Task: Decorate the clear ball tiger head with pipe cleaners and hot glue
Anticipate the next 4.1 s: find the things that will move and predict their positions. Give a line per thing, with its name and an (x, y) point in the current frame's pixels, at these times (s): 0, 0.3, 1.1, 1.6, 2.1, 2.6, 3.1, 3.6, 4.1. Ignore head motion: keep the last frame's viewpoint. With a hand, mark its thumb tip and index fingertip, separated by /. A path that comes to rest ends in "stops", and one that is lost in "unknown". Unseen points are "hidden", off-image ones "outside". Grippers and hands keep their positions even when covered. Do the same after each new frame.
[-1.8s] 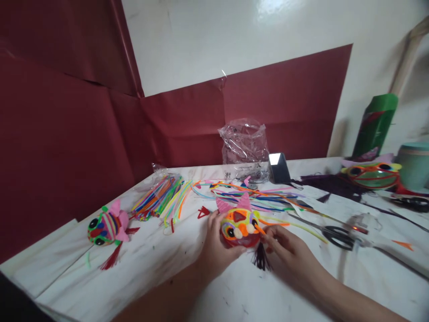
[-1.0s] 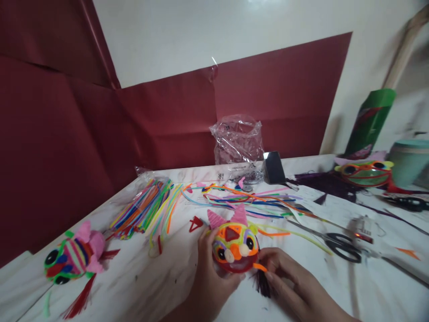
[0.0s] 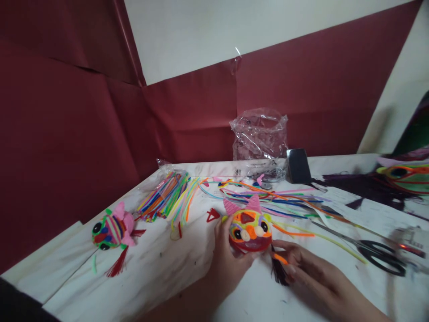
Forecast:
clear ball tiger head with orange and yellow face: (250, 231) (251, 229) (249, 231) (250, 232) (252, 235) (251, 232) (252, 236) (256, 240) (260, 239)
short orange pipe cleaner piece: (280, 259) (299, 198) hidden hidden hidden hidden hidden hidden hidden
left hand: (252, 253)/(236, 218) (249, 250)/(233, 218) (253, 250)/(229, 215) (253, 252)/(234, 217) (239, 211)/(237, 211) (240, 213)/(236, 217) (255, 263)/(242, 221) (252, 263)/(240, 218) (254, 258)/(247, 220)
right hand: (289, 261)/(294, 276) (293, 199)/(303, 209) (271, 254)/(264, 229) (272, 252)/(265, 232) (272, 250)/(266, 235) (273, 252)/(265, 235) (272, 252)/(267, 236) (277, 248)/(274, 243) (282, 231)/(271, 227)

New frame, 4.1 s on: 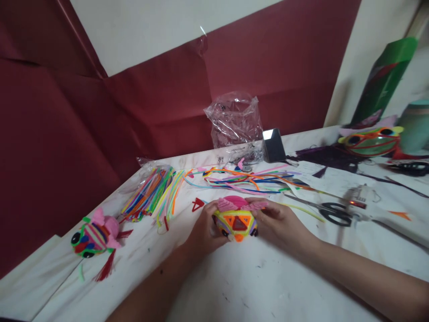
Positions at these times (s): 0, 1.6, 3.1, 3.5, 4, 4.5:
clear ball tiger head with orange and yellow face: (235, 220) (244, 196) (209, 210) (209, 209) (210, 209) (233, 188)
long pink pipe cleaner: (269, 170) (269, 170) (269, 170) (258, 172) (259, 168) (280, 146)
left hand: (232, 238)/(224, 206) (245, 216)/(232, 200) (212, 225)/(196, 207) (212, 224)/(196, 206) (212, 223)/(199, 207) (227, 204)/(216, 188)
right hand: (251, 210)/(244, 207) (259, 208)/(257, 201) (249, 207)/(243, 210) (257, 175)/(253, 177) (275, 165)/(275, 169) (312, 153)/(315, 162)

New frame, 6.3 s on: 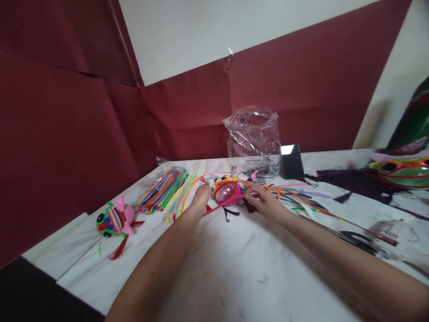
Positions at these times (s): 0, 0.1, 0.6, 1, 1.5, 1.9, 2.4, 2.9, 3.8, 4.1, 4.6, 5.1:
clear ball tiger head with orange and yellow face: (227, 191) (227, 192) (242, 195) (243, 196) (243, 196) (244, 197) (244, 196) (241, 195) (246, 198) stops
long pink pipe cleaner: (226, 203) (225, 204) (244, 205) (244, 206) (245, 206) (246, 206) stops
right hand: (246, 196)/(249, 201) (246, 196)/(249, 200) (256, 201)/(259, 206) (251, 199)/(255, 206) (253, 202)/(256, 208) (252, 203)/(254, 208) (254, 203)/(255, 208) (253, 206)/(252, 209) (256, 204)/(256, 209) (257, 205)/(256, 210) (260, 203)/(261, 209) (258, 201)/(261, 204)

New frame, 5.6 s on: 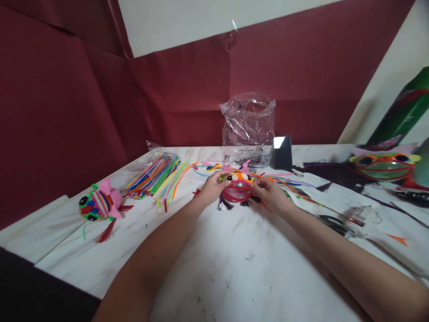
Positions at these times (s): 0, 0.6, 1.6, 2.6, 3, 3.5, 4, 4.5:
left hand: (229, 182)/(231, 174) (227, 183)/(228, 176) (230, 187)/(227, 188) (231, 187)/(227, 188) (233, 189)/(227, 177) (229, 190)/(227, 175) stops

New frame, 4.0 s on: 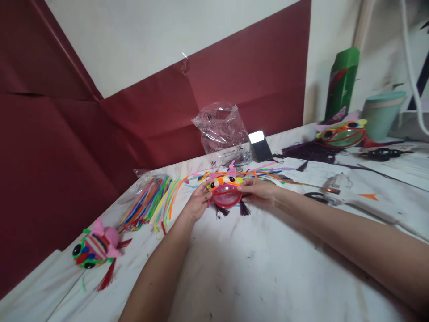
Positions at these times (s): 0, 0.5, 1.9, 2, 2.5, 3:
right hand: (235, 189)/(240, 188) (237, 192)/(242, 189) (239, 194)/(245, 190) (239, 193)/(244, 190) (238, 189)/(244, 191) (240, 181)/(242, 189)

